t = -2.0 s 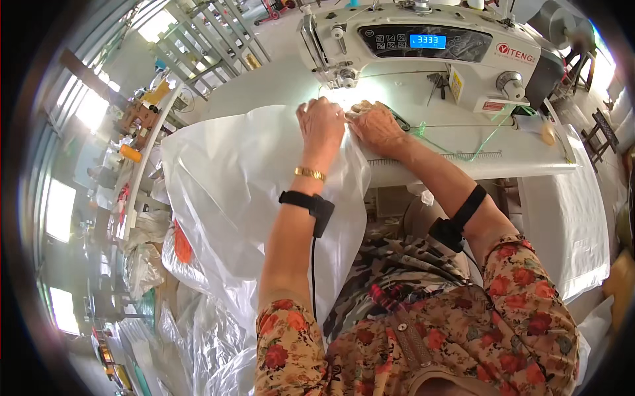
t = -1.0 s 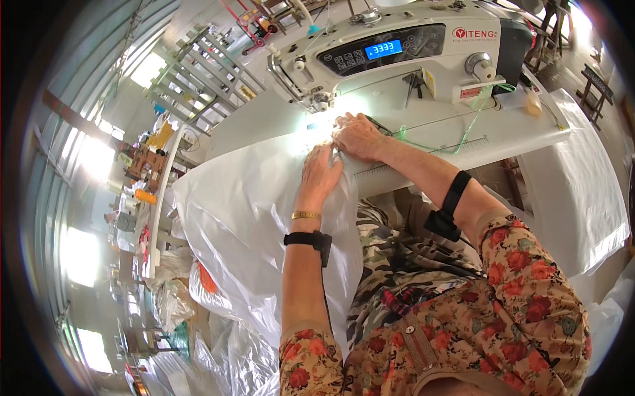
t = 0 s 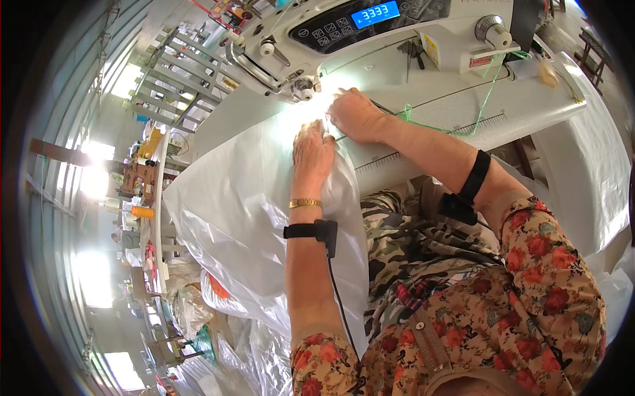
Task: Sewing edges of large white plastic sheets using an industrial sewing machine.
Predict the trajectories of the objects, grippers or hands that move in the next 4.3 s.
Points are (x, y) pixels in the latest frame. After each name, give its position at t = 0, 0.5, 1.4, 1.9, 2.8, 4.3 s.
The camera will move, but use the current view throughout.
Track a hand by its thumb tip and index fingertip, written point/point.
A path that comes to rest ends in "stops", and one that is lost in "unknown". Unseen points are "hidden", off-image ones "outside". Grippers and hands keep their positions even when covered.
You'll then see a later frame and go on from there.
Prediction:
large white plastic sheet: (266, 210) (267, 211) (263, 219) (266, 224) (277, 247) (298, 237)
left hand: (326, 136)/(315, 119) (324, 135)/(316, 120) (322, 143)/(320, 132) (324, 141)/(321, 130) (314, 149)/(312, 137) (285, 182)/(276, 171)
right hand: (338, 122)/(340, 118) (319, 96)/(322, 81) (318, 96)/(323, 83) (330, 115)/(339, 107) (369, 165)/(378, 151) (368, 226)/(370, 215)

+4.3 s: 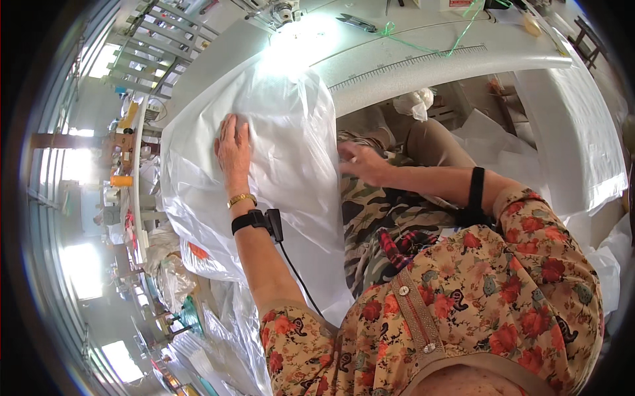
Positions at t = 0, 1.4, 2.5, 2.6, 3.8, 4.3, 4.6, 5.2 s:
large white plastic sheet: (266, 183) (277, 160) (279, 156) (280, 155) (286, 154) (286, 163) (291, 158) (288, 176)
left hand: (244, 124)/(234, 114) (263, 109)/(250, 99) (272, 103)/(258, 93) (272, 103)/(258, 93) (274, 100)/(259, 91) (263, 118)/(248, 109) (366, 142)/(346, 110) (314, 190)/(315, 185)
right hand: (342, 161)/(342, 149) (354, 151)/(342, 150) (365, 143)/(358, 148) (358, 151)/(350, 155) (386, 179)/(386, 175) (413, 180)/(411, 173) (371, 139)/(377, 143) (366, 178)/(377, 179)

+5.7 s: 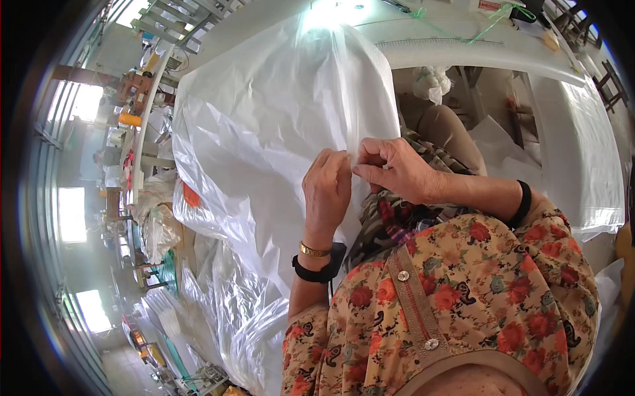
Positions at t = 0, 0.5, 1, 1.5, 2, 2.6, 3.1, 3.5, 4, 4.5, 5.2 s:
large white plastic sheet: (283, 147) (286, 135) (284, 128) (276, 134) (269, 139) (261, 149) (239, 119) (239, 141) (244, 153) (248, 148) (237, 127)
left hand: (347, 156)/(344, 156) (340, 158)/(346, 158) (327, 151)/(329, 149) (329, 152)/(333, 156) (322, 144)/(322, 152) (327, 151)/(329, 157) (266, 116)/(264, 116) (313, 170)/(313, 168) (334, 172)/(335, 169) (360, 173)/(363, 168) (348, 146)/(346, 141)
right hand: (356, 170)/(366, 170) (349, 192)/(353, 181) (333, 169)/(335, 161) (396, 85)/(383, 94) (391, 133)/(389, 150) (341, 220)/(347, 213) (259, 135)/(262, 133) (297, 166)/(296, 159) (326, 25)/(333, 23) (340, 40)/(339, 37) (331, 43)/(331, 42)

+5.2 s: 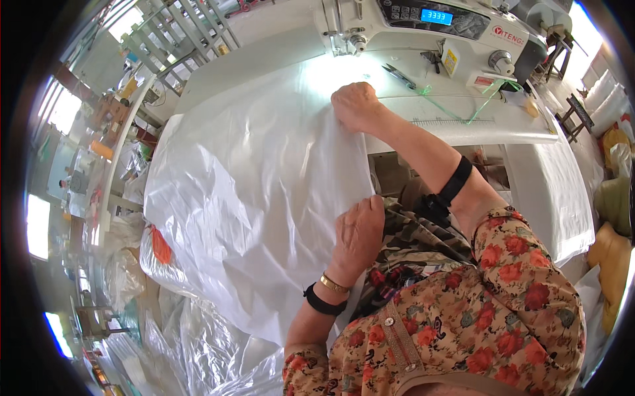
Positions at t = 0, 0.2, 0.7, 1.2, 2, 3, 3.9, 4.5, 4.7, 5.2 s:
large white plastic sheet: (260, 190) (259, 186) (263, 198) (265, 205) (271, 223) (259, 233) stops
left hand: (374, 217)/(374, 213) (371, 195)/(369, 191) (364, 243)/(360, 240) (337, 255)/(326, 263) (298, 247)/(280, 259) (315, 256)/(315, 248) (326, 253)/(321, 247) (323, 255)/(319, 257) (326, 254)/(321, 257) (330, 256)/(327, 250)
right hand: (352, 113)/(351, 111) (342, 97)/(343, 91) (346, 84)/(354, 81) (359, 214)/(358, 202) (370, 286)/(363, 288) (345, 270)/(340, 275) (343, 273)/(341, 278) (343, 280)/(346, 280) (342, 282)/(349, 280) (341, 288)/(346, 277)

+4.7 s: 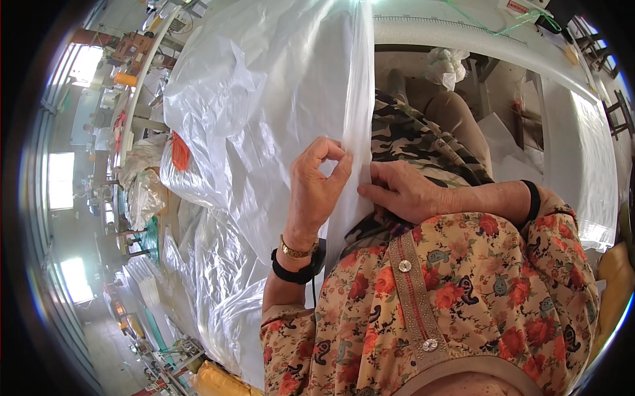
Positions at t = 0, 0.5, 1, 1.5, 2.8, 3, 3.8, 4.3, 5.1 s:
large white plastic sheet: (273, 124) (273, 123) (265, 120) (266, 109) (277, 122) (276, 120) (276, 96) (264, 79) (266, 88)
left hand: (348, 155)/(342, 158) (353, 159)/(352, 153) (342, 169)/(336, 173) (364, 179)/(357, 179) (399, 180)/(393, 179) (399, 182)/(392, 181) (399, 184)/(393, 182) (381, 143)/(375, 144) (392, 119)/(385, 125)
right hand: (362, 192)/(371, 192) (360, 198)/(368, 188) (367, 148)/(366, 146) (324, 130)/(316, 123) outside outside (383, 24)/(382, 21) (369, 6)/(369, 6) outside

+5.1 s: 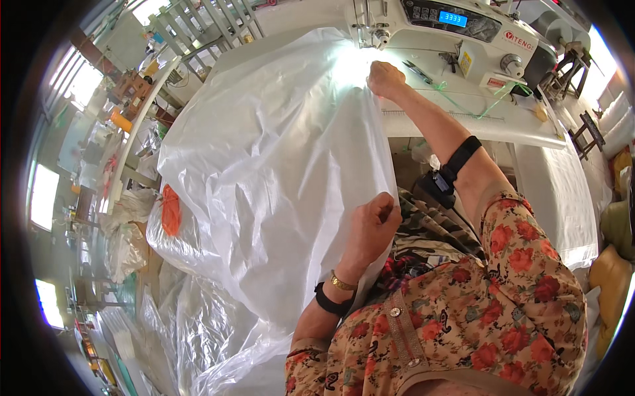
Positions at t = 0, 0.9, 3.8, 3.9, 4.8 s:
large white plastic sheet: (278, 173) (286, 153) (292, 185) (290, 184) (295, 197)
left hand: (394, 207)/(388, 213) (394, 215)/(389, 219) (251, 187)/(245, 178) (248, 185)/(243, 177) (257, 178)/(252, 173)
right hand: (370, 79)/(373, 81) (372, 116)/(371, 114) (351, 136)/(336, 124) (351, 133)/(336, 122) (338, 225)/(344, 220)

